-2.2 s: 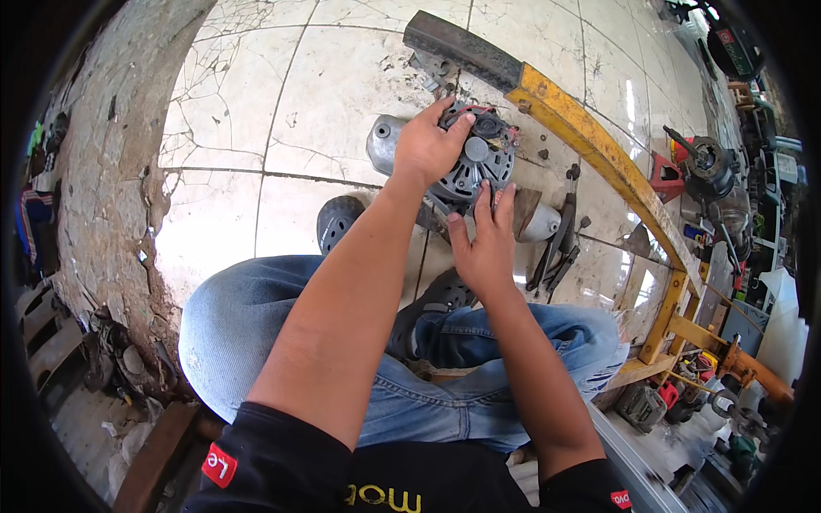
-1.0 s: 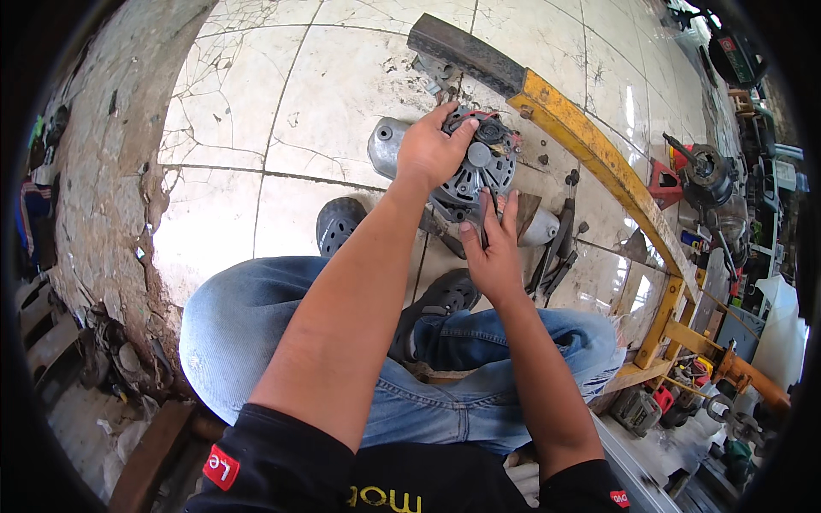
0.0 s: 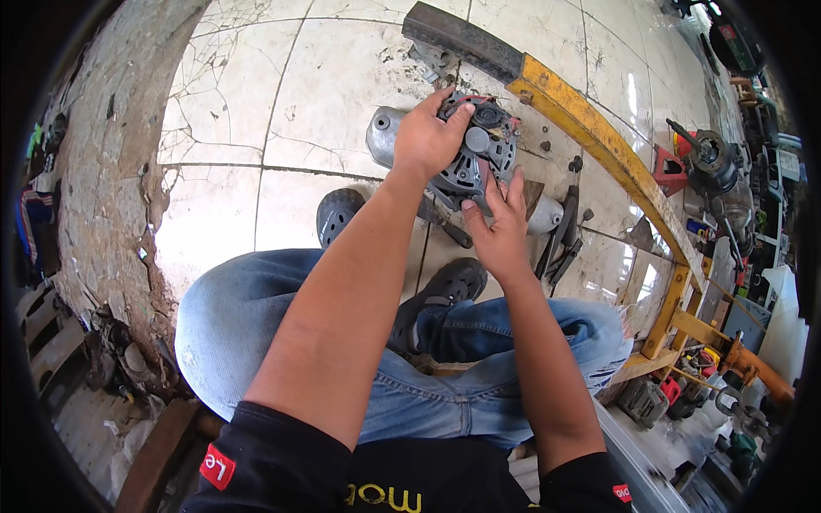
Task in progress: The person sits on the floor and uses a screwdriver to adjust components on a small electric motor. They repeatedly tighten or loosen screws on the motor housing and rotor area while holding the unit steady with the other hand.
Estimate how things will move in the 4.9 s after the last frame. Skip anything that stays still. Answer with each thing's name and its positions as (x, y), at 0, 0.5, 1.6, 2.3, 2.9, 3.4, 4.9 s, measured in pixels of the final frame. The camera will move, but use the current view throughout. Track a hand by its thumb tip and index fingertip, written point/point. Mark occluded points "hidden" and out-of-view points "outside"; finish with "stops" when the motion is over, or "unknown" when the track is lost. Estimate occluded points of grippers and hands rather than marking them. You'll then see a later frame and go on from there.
dark folded sandpaper piece: (484, 182) (485, 202) (485, 184) (476, 196) (476, 195) (480, 185) (474, 204)
right hand: (466, 204)/(484, 166) (459, 226)/(484, 179) (477, 213)/(486, 173) (469, 217)/(479, 181) (464, 218)/(477, 180) (466, 205)/(479, 172) (464, 235)/(473, 191)

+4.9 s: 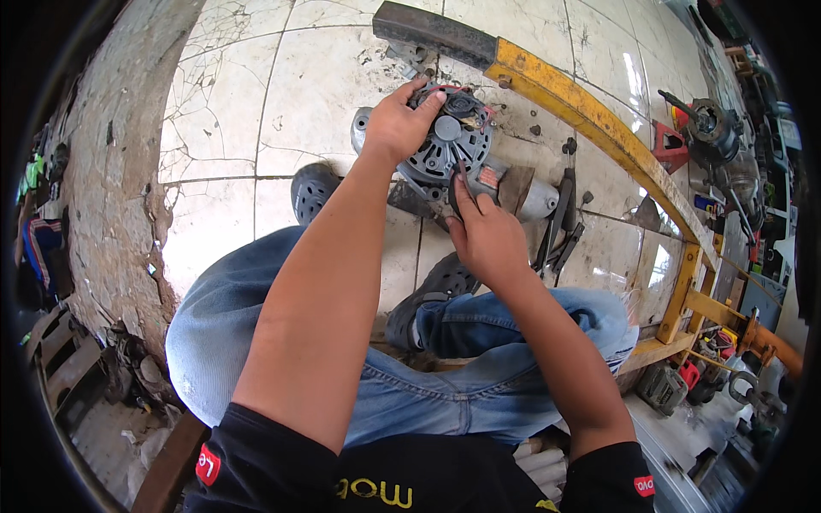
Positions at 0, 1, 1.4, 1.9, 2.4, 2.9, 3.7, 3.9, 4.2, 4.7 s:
grey metal alternator motor: (445, 139) (456, 135) (461, 133) stops
dark folded sandpaper piece: (459, 192) (474, 171) (521, 174) (507, 153) (503, 155) (487, 147) (482, 149) (483, 149) (484, 147) (479, 142)
right hand: (452, 225)/(457, 179) (465, 186)/(474, 165) (530, 183)/(525, 160) (495, 156)/(497, 151) (497, 157)/(502, 154) (485, 152)/(494, 146) (478, 154)/(490, 148) stops

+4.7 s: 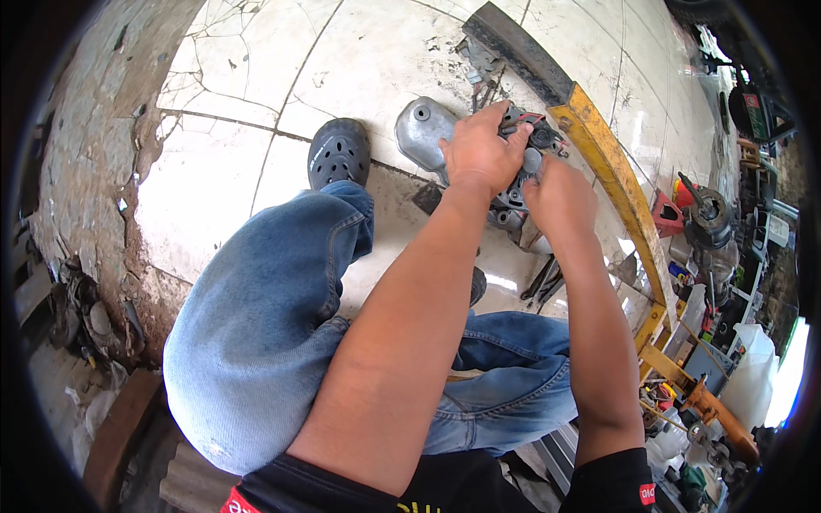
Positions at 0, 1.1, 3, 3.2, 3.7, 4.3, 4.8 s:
dark folded sandpaper piece: (536, 177) (539, 180) (547, 198) (548, 200) (542, 198) stops
right hand: (534, 187)/(546, 181) (535, 187)/(548, 183) (542, 197)/(547, 195) (541, 196)/(547, 194) (535, 195)/(542, 197) stops

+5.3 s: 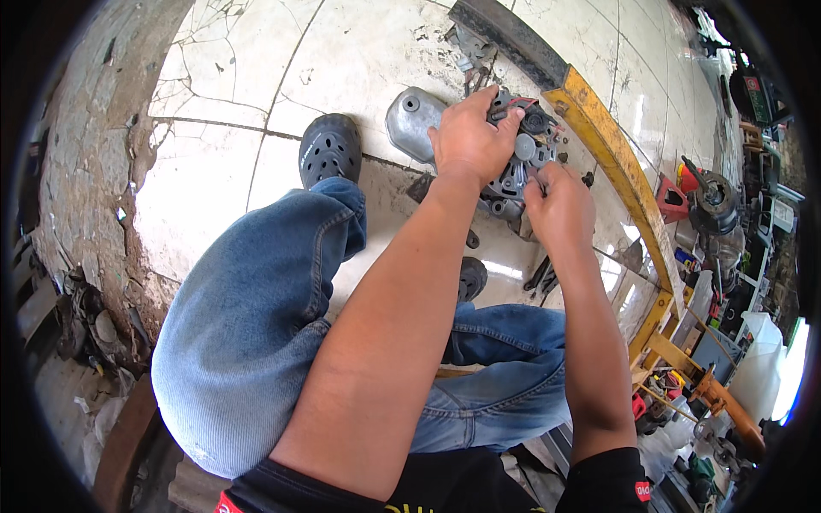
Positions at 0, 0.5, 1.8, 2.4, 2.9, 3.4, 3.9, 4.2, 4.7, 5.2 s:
grey metal alternator motor: (518, 150) (509, 151) (499, 151) (511, 149) stops
dark folded sandpaper piece: (539, 181) (535, 175) (522, 182) (515, 171) (532, 219) (510, 218) (513, 202) (506, 218) (518, 208) (531, 190)
right hand: (534, 182)/(540, 180) (529, 175)/(526, 171) (523, 181)/(518, 178) (511, 179)/(516, 176) (526, 211)/(530, 210) (516, 193)/(516, 193) (522, 186)/(519, 187) (522, 193)/(519, 196) (524, 192)/(525, 194) (527, 190)/(531, 184)

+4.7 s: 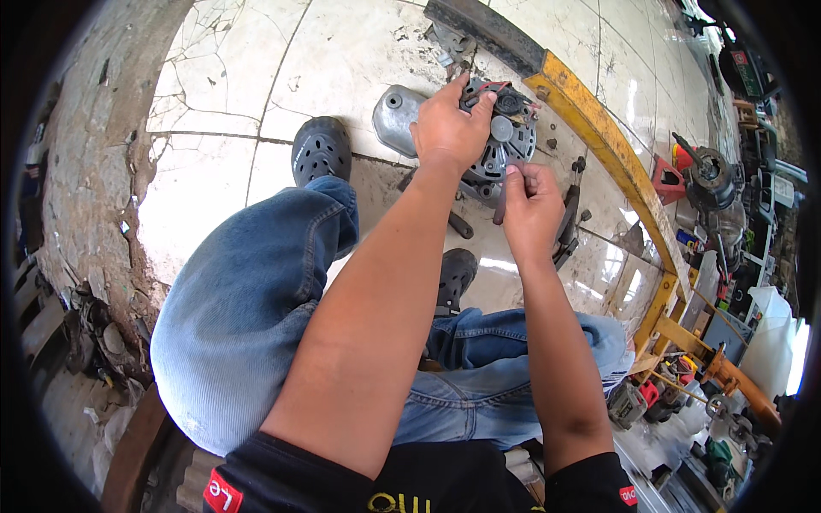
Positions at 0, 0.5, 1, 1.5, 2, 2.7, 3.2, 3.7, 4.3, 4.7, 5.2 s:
grey metal alternator motor: (496, 137) (495, 137) (494, 135) (493, 135) (495, 135) (496, 135) (492, 136) (477, 133) (463, 125) (479, 129) (486, 130)
dark folded sandpaper piece: (504, 192) (515, 173) (517, 169) (510, 150) (507, 150) (512, 154) (523, 193) (524, 179) (499, 130) (500, 137) (508, 132)
left hand: (490, 98)/(461, 81) (489, 98)/(461, 82) (493, 100)/(468, 83) (494, 98)/(468, 81) (495, 99)/(471, 83) (494, 100)/(470, 83) (493, 97)/(462, 78) (477, 92)/(440, 71) (459, 92)/(423, 75) (473, 97)/(439, 78) (475, 99)/(444, 81)
right hand: (509, 176)/(510, 178) (510, 173)/(514, 167) (510, 166)/(511, 158) (506, 154)/(508, 145) (507, 157)/(508, 145) (511, 163)/(513, 152) (527, 172)/(528, 166) (537, 155)/(529, 155) (477, 168)/(497, 137) (480, 163)/(519, 123) (479, 149)/(521, 123)

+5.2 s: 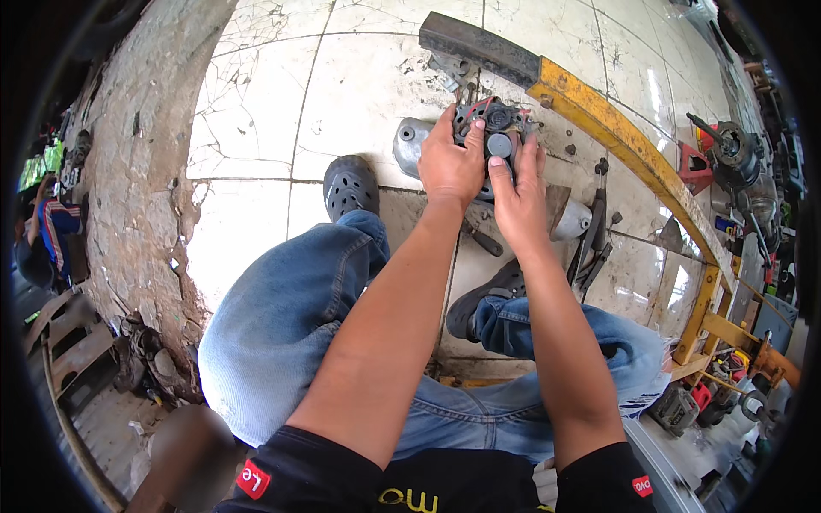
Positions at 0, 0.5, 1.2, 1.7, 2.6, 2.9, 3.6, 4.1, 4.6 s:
dark folded sandpaper piece: (514, 147) (514, 161) (503, 148) (513, 138) (520, 169) (520, 162) (511, 133) (503, 146) (510, 154)
right hand: (488, 169)/(528, 136) (492, 169)/(530, 141) (483, 172)/(521, 140) (494, 162)/(524, 132) (492, 202)/(516, 161) (513, 191)/(532, 147) (489, 171)/(514, 135) (488, 175)/(504, 140) (487, 183)/(505, 150)

